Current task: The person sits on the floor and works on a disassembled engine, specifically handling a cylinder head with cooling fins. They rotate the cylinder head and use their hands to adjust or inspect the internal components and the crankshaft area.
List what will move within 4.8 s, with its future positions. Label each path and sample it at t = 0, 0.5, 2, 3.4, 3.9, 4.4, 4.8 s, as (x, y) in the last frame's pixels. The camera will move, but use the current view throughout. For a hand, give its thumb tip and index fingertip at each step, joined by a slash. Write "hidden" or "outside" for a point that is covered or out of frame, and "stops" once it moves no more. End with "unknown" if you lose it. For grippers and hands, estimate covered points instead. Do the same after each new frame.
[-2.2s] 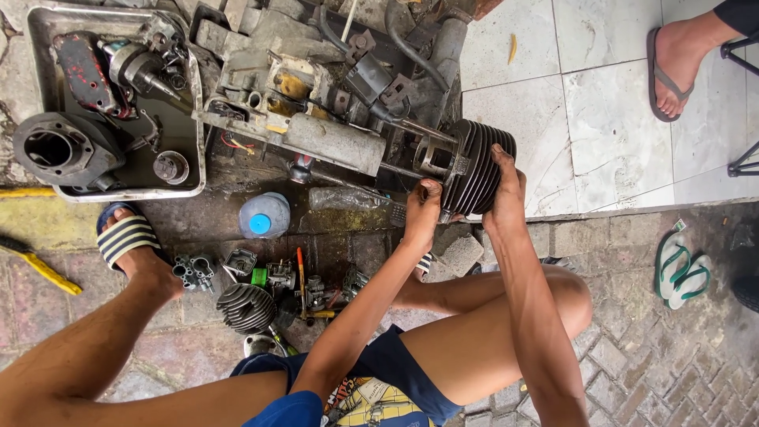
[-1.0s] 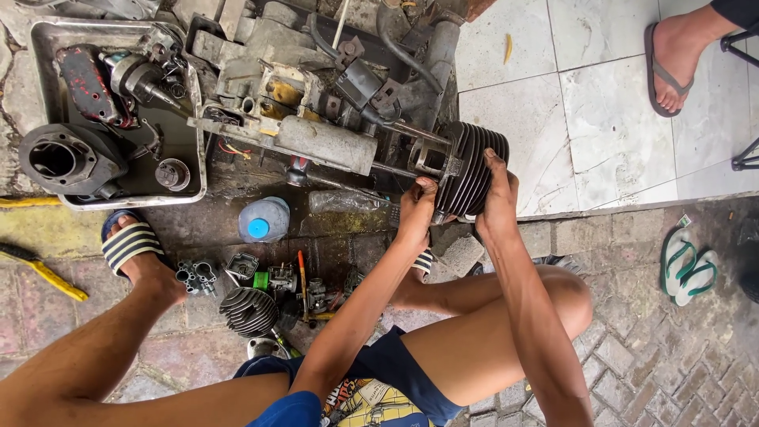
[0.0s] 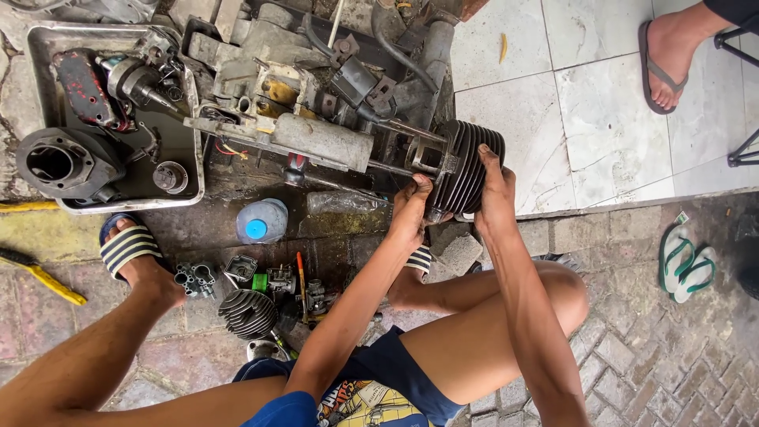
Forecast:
left hand: (423, 170)/(435, 185) (422, 169)/(430, 183) (408, 184)/(405, 167) (378, 164)/(387, 163) (396, 148)/(411, 143) (385, 152)/(405, 143) (434, 207)/(416, 178)

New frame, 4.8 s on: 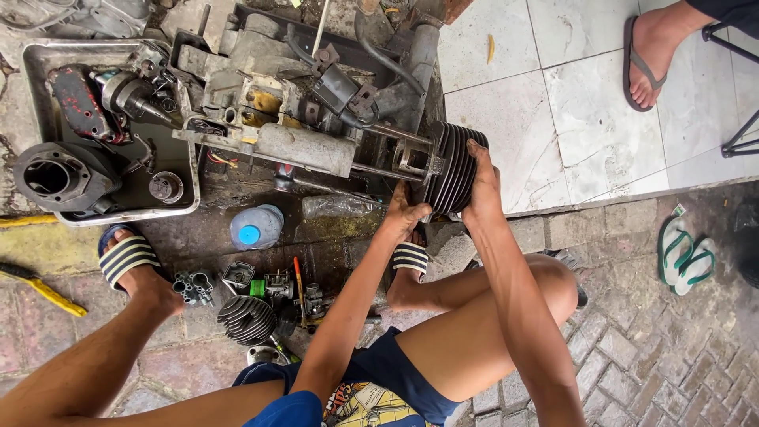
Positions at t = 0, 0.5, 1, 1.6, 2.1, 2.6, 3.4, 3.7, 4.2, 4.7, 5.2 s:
black finned engine cylinder: (448, 168) (447, 167) (449, 166) (451, 165) (449, 164) (447, 163) (451, 168) (466, 176) (443, 220) (424, 247) (438, 241)
left hand: (426, 207)/(408, 178) (432, 205)/(413, 180) (436, 204)/(416, 182) (438, 209)/(414, 186) (436, 209)/(413, 186) (439, 202)/(418, 179) (437, 205)/(419, 181) (440, 210)/(426, 190) (395, 204)/(419, 212) (374, 255)/(386, 259) (405, 243)/(411, 233)
right hand: (471, 147)/(472, 158) (473, 143)/(481, 158) (470, 141)/(469, 154) (470, 140)/(472, 155) (474, 142)/(472, 159) (472, 135)/(470, 153) (482, 151)/(475, 161) (493, 166)/(486, 177) (459, 216)/(465, 208) (452, 243)/(450, 241) (463, 225)/(470, 232)

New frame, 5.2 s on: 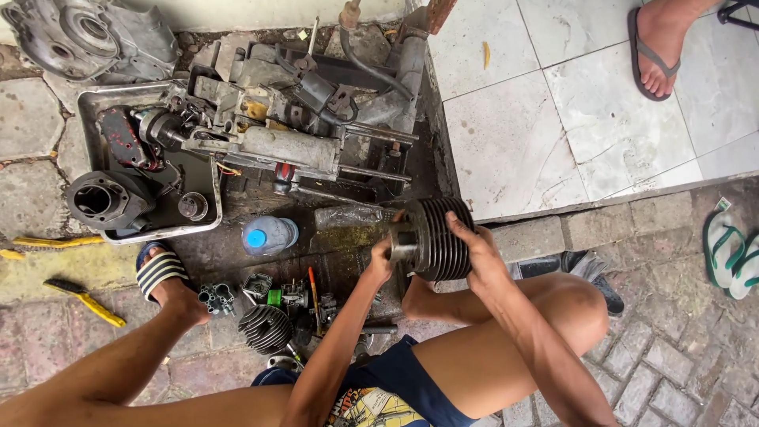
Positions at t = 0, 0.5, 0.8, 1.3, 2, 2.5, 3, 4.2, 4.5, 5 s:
black finned engine cylinder: (435, 240) (461, 193) (458, 175) (468, 173) (441, 164) stops
left hand: (405, 244)/(412, 234) (405, 205)/(443, 201) (418, 192)/(448, 187) (434, 189)/(460, 186) (402, 190)/(429, 186) (401, 192)/(427, 185) (399, 196)/(426, 186) (397, 189)/(424, 181) (406, 185)/(426, 180) (412, 186)/(427, 180)
right hand: (453, 219)/(468, 230) (483, 168)/(478, 167) (477, 153)/(474, 153) (489, 155)/(488, 150) (459, 140)/(460, 133) (460, 145)/(462, 137) (457, 148)/(457, 141) (460, 154)/(459, 161) (451, 146)/(448, 152) (451, 142)/(455, 153)

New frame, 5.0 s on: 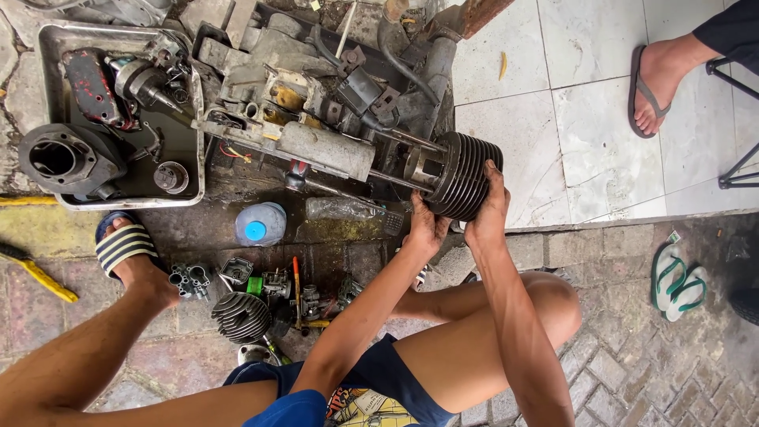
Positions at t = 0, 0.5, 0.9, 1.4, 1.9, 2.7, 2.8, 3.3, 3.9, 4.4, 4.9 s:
left hand: (421, 191)/(436, 186) (421, 192)/(439, 189) (414, 191)/(439, 187) (414, 183)/(438, 181) (409, 216)/(408, 209) (377, 106)/(356, 132) (375, 110)/(354, 136) (367, 101)/(347, 131) (370, 106)/(349, 132) stops

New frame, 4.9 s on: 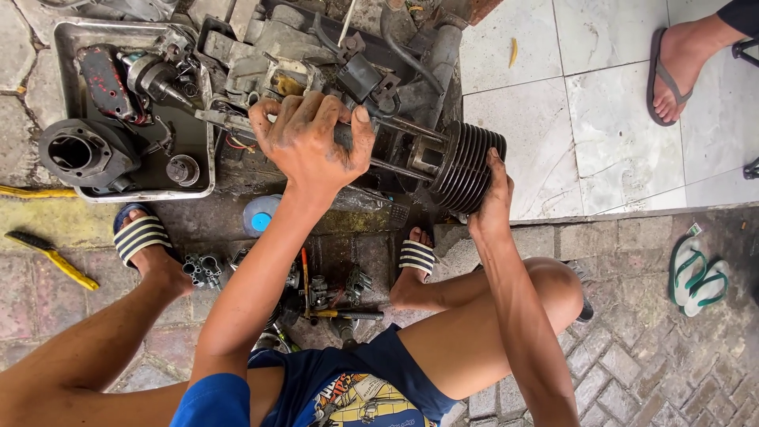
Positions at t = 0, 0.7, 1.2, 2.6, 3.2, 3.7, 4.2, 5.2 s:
left hand: (360, 108)/(346, 127) (351, 129)/(347, 131) (351, 124)/(339, 76) (340, 178)/(319, 68) (340, 176)/(324, 67) (339, 181)/(320, 71) (342, 180)/(314, 76) (346, 181)/(318, 75)
right hand: (494, 157)/(495, 169) (476, 173)/(489, 176) (477, 180)/(480, 172) (486, 181)/(481, 174) (487, 166)/(486, 159) (490, 168)/(489, 163) stops

